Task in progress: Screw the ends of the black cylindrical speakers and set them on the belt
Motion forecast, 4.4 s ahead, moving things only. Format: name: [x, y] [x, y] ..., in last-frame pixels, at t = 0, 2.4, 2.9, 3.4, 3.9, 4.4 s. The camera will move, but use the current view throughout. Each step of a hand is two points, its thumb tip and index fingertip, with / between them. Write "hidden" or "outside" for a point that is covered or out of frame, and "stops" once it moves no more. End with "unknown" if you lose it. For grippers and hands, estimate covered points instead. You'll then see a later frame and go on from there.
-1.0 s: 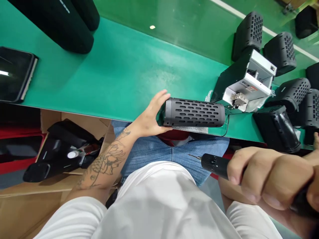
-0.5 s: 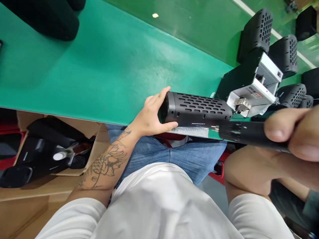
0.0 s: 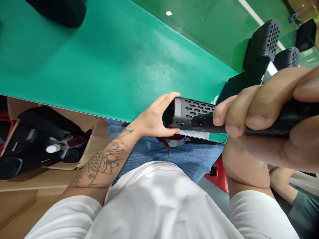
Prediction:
black electric screwdriver: [264, 121] hidden hidden outside outside outside
black cylindrical speaker: [192, 114] outside outside stops
black cylindrical speaker: hidden hidden hidden outside [215, 126] [214, 126]
left hand: [173, 129]/[180, 95] [202, 15]/outside outside [147, 75]/[112, 5] [182, 130]/[196, 105] [184, 129]/[198, 105]

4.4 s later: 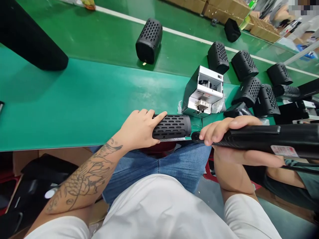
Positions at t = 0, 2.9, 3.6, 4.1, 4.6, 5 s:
black electric screwdriver: [259, 139] [196, 143] [249, 87] [220, 104] [148, 147] [130, 153]
black cylindrical speaker: [163, 127] [160, 129] [161, 129] [162, 129] [159, 130] [158, 131]
left hand: [158, 138]/[164, 114] [152, 144]/[142, 113] [151, 145]/[142, 117] [152, 145]/[142, 116] [156, 145]/[146, 115] [156, 145]/[146, 114]
right hand: [286, 192]/[231, 127] [211, 175]/[171, 137] [247, 70]/[236, 81] unknown

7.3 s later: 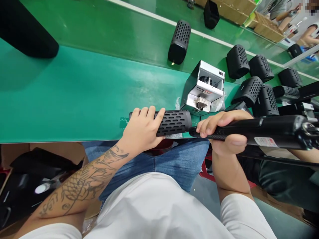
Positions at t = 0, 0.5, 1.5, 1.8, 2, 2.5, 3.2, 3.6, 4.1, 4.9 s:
black electric screwdriver: [252, 131] [244, 129] [257, 105] [231, 146] [221, 146] [207, 141] [242, 104] [243, 91] [223, 100] [124, 143]
black cylindrical speaker: [162, 123] [161, 123] [159, 124] [157, 125] [156, 126] [156, 127] [156, 125] [154, 124] [152, 128] [152, 128]
left hand: [162, 134]/[162, 110] [162, 134]/[163, 111] [154, 137]/[156, 113] [155, 137]/[158, 113] [156, 137]/[157, 113] [157, 137]/[157, 112] [155, 138]/[158, 113] [149, 142]/[139, 107] [151, 143]/[143, 109] [155, 141]/[147, 108]
right hand: [235, 142]/[220, 124] [217, 137]/[213, 127] [273, 97]/[251, 98] [258, 181]/[220, 135] [233, 173]/[201, 133] [186, 172]/[179, 139] [258, 96]/[239, 88] [229, 80]/[229, 89] unknown

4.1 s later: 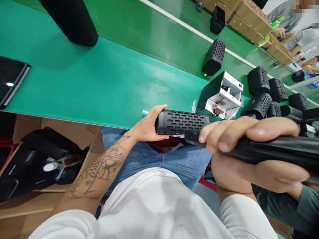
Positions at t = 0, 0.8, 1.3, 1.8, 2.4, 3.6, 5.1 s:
black electric screwdriver: [255, 109] [211, 126] [207, 127] [286, 129] [268, 102] outside [268, 133]
black cylindrical speaker: [182, 123] [182, 123] [181, 123] [168, 108] hidden [183, 38] [183, 38]
black cylindrical speaker: [72, 21] [72, 21] [72, 21] [72, 21] [72, 21] [179, 120] [178, 121]
left hand: [167, 138]/[167, 106] [170, 137]/[171, 106] [170, 137]/[170, 106] [151, 120]/[146, 93] unknown

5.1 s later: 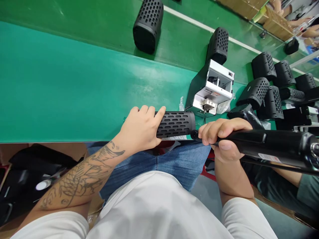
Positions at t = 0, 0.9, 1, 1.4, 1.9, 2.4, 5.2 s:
black electric screwdriver: [257, 143] [280, 128] [271, 154] [234, 170] [224, 153] [214, 164] [164, 138]
left hand: [159, 136]/[162, 109] [161, 135]/[159, 111] [162, 135]/[159, 110] [162, 134]/[160, 111] [163, 135]/[160, 113] [162, 135]/[161, 113] [155, 138]/[149, 106]
right hand: [220, 148]/[221, 143] [285, 120]/[271, 111] [285, 161]/[260, 134] [188, 167]/[191, 150] [177, 146]/[187, 142] [165, 160]/[174, 149] [97, 164]/[136, 138]

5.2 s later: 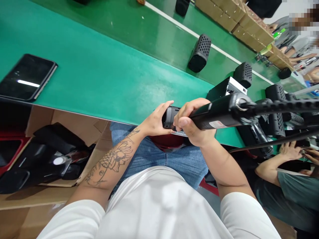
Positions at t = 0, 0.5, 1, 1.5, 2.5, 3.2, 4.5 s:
black electric screwdriver: [212, 116] [283, 99] [274, 110] [315, 146] [270, 130] [266, 106] [250, 126]
black cylindrical speaker: [183, 119] [183, 129] [182, 129] [183, 121] stops
left hand: [174, 131]/[174, 103] [169, 142]/[168, 123] [178, 124]/[190, 132] [181, 130]/[183, 109] [183, 131]/[186, 109] [180, 132]/[186, 108] [179, 131]/[183, 110]
right hand: [170, 123]/[179, 119] [277, 83]/[270, 93] [266, 96]/[259, 102] [289, 147]/[294, 137] [238, 126]/[238, 131] [254, 92]/[254, 99] [216, 122]/[220, 126]

